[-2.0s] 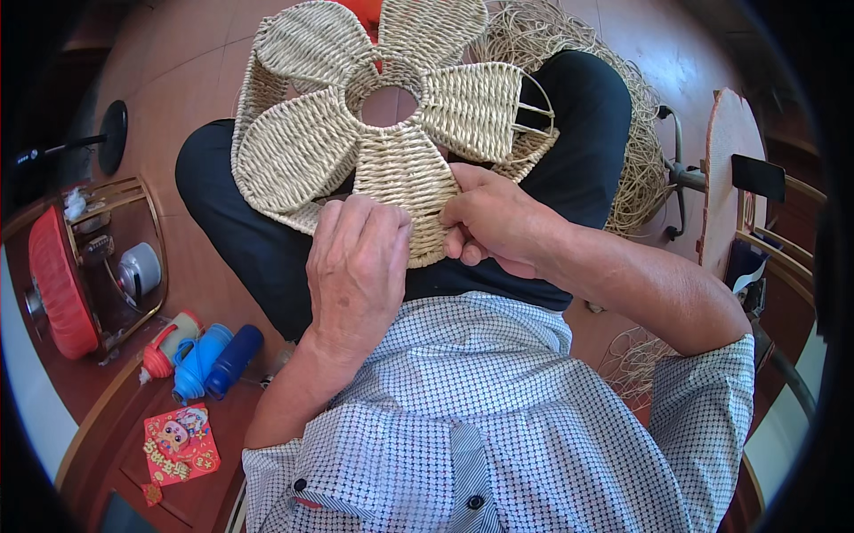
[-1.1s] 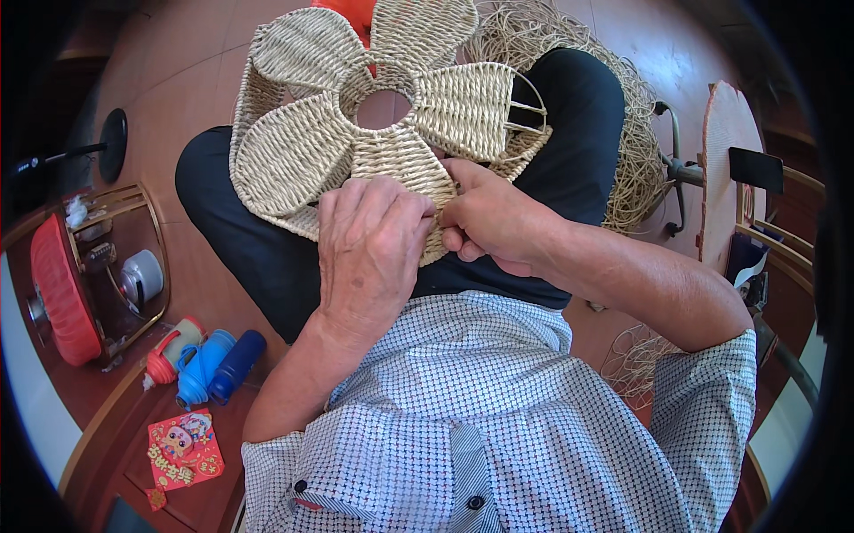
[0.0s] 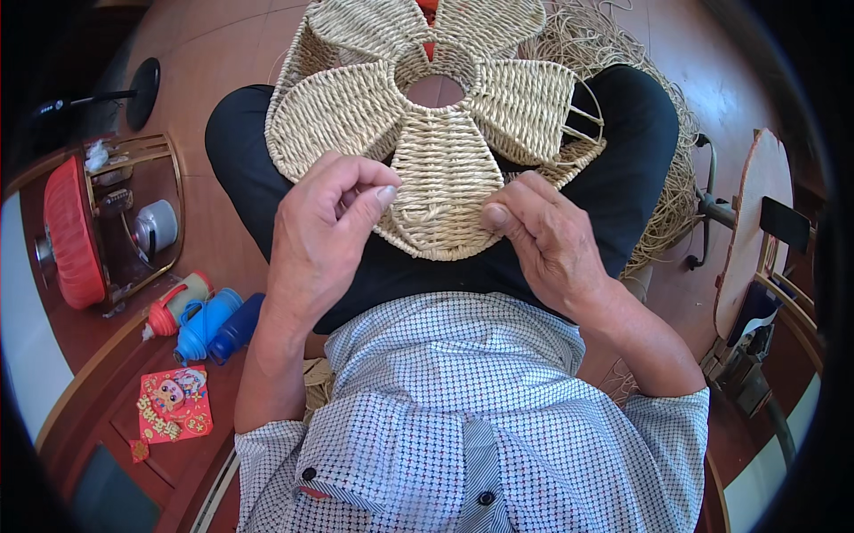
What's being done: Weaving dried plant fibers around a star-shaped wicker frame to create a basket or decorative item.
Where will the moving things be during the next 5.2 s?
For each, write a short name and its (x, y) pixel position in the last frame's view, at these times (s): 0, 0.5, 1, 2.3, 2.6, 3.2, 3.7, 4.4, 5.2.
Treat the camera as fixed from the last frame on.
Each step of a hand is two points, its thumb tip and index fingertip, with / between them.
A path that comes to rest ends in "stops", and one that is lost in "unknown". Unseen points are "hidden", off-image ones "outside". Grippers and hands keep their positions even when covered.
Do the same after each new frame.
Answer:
left hand: (384, 190)/(383, 184) (377, 209)/(371, 198) (391, 215)/(404, 185) (492, 210)/(477, 209) (495, 207)/(477, 209) (468, 204)/(454, 204) (462, 234)/(469, 210) (465, 237)/(476, 215) (461, 228)/(467, 206)
right hand: (489, 213)/(495, 212) (545, 192)/(547, 207) (560, 162)/(539, 203) (539, 182)/(533, 200) (540, 213)/(541, 188) (521, 227)/(521, 168) (526, 212)/(514, 179) (506, 212)/(489, 189) (491, 205)/(471, 194)

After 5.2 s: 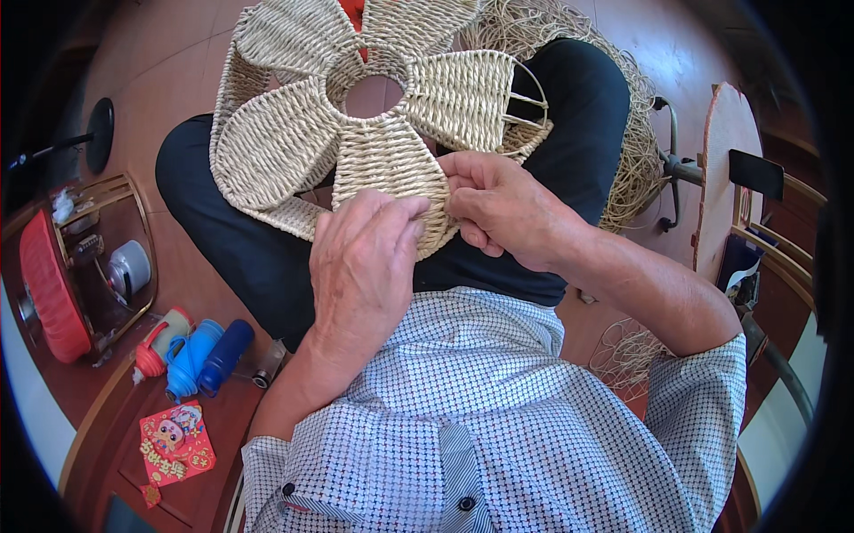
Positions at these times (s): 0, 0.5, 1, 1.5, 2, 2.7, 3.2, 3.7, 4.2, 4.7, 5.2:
left hand: (414, 229)/(417, 206) (417, 212)/(414, 202) (408, 213)/(415, 198) (407, 218)/(409, 210) (420, 209)/(431, 191) (395, 230)/(386, 224) (388, 227)/(380, 220) (384, 224)/(378, 218) (380, 216)/(376, 210) (384, 231)/(378, 221) (371, 244)/(369, 230)
right hand: (441, 202)/(421, 193) (445, 194)/(417, 187) (444, 208)/(414, 186) (434, 216)/(413, 199) (447, 210)/(425, 202) (439, 204)/(424, 199) (443, 208)/(416, 185) (461, 211)/(429, 180) (457, 205)/(437, 177) (420, 204)/(420, 192) (417, 210)/(419, 198)

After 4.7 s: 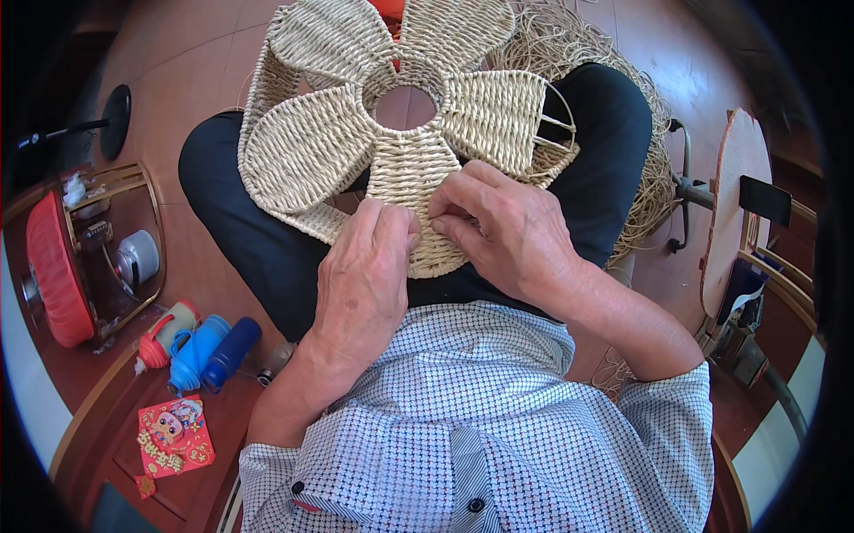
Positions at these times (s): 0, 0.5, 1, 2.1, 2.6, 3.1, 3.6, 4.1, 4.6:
left hand: (410, 241)/(405, 232) (397, 254)/(397, 240) (407, 283)/(421, 236) (443, 288)/(426, 230) (436, 277)/(426, 227) (362, 249)/(361, 234) (372, 221)/(357, 206) (390, 224)/(377, 217) (391, 229)/(379, 227)
right hand: (449, 218)/(448, 206) (445, 223)/(447, 212) (450, 228)/(450, 212) (451, 231)/(448, 216) (451, 231)/(450, 217) (448, 243)/(442, 228) (478, 215)/(473, 176) (460, 215)/(461, 156) (460, 238)/(463, 156)

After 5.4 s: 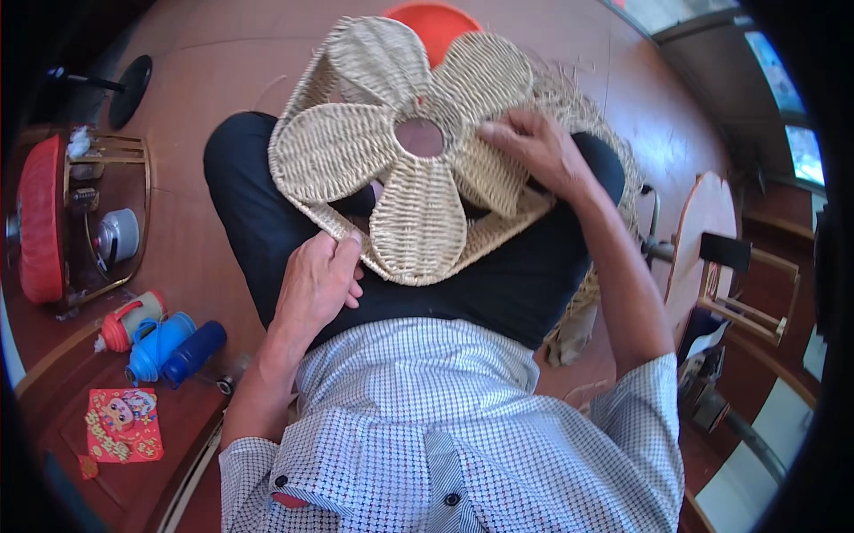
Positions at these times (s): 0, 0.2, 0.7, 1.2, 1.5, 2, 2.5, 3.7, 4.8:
flower-shaped woven basket: (419, 144) (426, 121) (425, 156) (421, 154) (420, 155) (418, 159) (428, 159) stops
left hand: (355, 232)/(357, 254) (316, 173)/(320, 191) (300, 139)/(282, 152) (295, 132)/(277, 144) (287, 133)/(270, 146) (459, 40)/(449, 58) (472, 20)/(461, 64) (278, 40)/(294, 41) (287, 152)/(286, 150)
right hand: (484, 127)/(504, 143) (494, 142)/(486, 161) (468, 218)/(439, 218) (464, 212)/(432, 211) (477, 229)/(471, 230) (508, 68)/(486, 80) (534, 62)/(497, 53) (554, 97)/(559, 84) (637, 156)/(630, 150)

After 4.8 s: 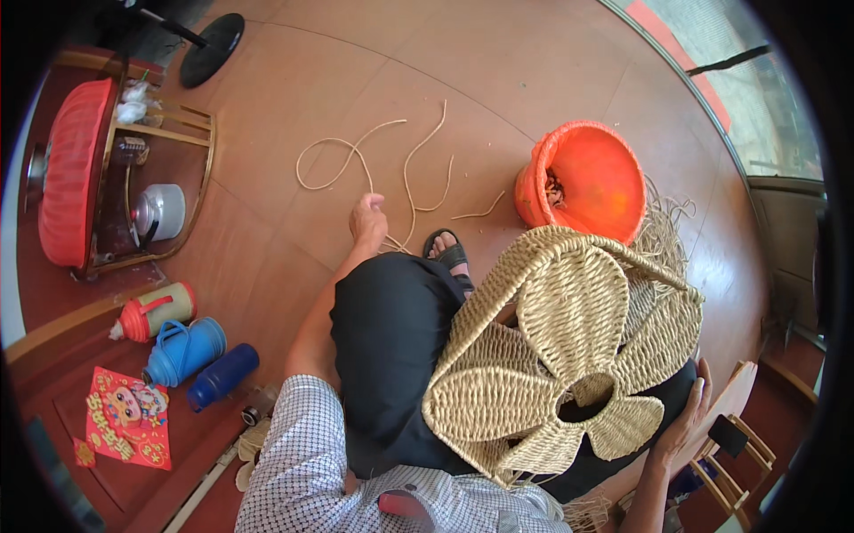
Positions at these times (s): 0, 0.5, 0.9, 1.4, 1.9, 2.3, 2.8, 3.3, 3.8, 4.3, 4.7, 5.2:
flower-shaped woven basket: (567, 366) (567, 366) (567, 366) (567, 366) (567, 366) (567, 366) (567, 366) (567, 366) (559, 341) (572, 333) stops
long strand of dried fiber: (406, 171) (406, 171) (408, 168) (366, 117) (566, 514) (498, 397) outside outside outside outside outside outside
left hand: (379, 202)/(378, 198) (363, 214)/(362, 225) (417, 238)/(420, 234) (343, 130)/(340, 123) (457, 444)/(476, 438) (168, 208)/(163, 207) (458, 464)/(465, 445) (505, 495)/(523, 458) (474, 420)/(453, 424) (469, 451)/(465, 437) (480, 463)/(490, 444) (491, 457)/(494, 436)
right hand: (704, 380)/(701, 359) (698, 381)/(697, 359) (699, 386)/(698, 362) (691, 390)/(704, 370) (614, 455)/(579, 467) (660, 422)/(638, 427) (606, 465)/(577, 475) (505, 487)/(484, 482) (506, 470)/(520, 443) (504, 451)/(521, 429) stops

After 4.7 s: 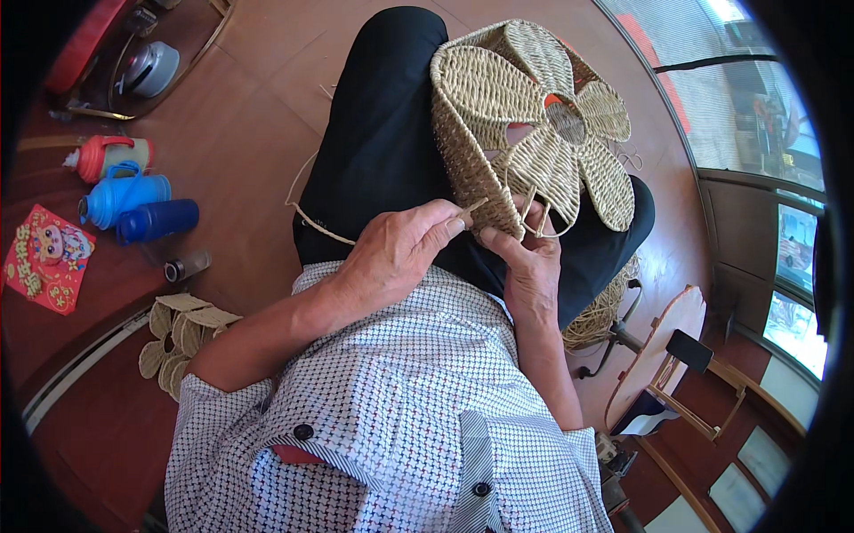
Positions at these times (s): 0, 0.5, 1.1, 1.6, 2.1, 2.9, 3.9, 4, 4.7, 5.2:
long strand of dried fiber: (324, 232) (326, 232) (325, 231) (324, 230) (327, 230) (331, 231) (334, 234) (334, 231) (336, 227) (345, 224)
left hand: (457, 221)/(463, 215) (467, 226)/(465, 220) (471, 226)/(463, 223) (473, 218)/(452, 224) (475, 215)/(454, 224) (464, 224)/(476, 213) (465, 223)/(465, 218) (460, 225)/(464, 215) (453, 215)/(451, 213) (446, 226)/(443, 219)
right hand: (485, 231)/(503, 202) (484, 238)/(498, 207) (480, 243)/(497, 210) (476, 245)/(494, 217) (476, 244)/(493, 221) (471, 244)/(492, 225) (465, 245)/(481, 227) (463, 248)/(479, 226) (484, 225)/(467, 202) (473, 217)/(467, 195)

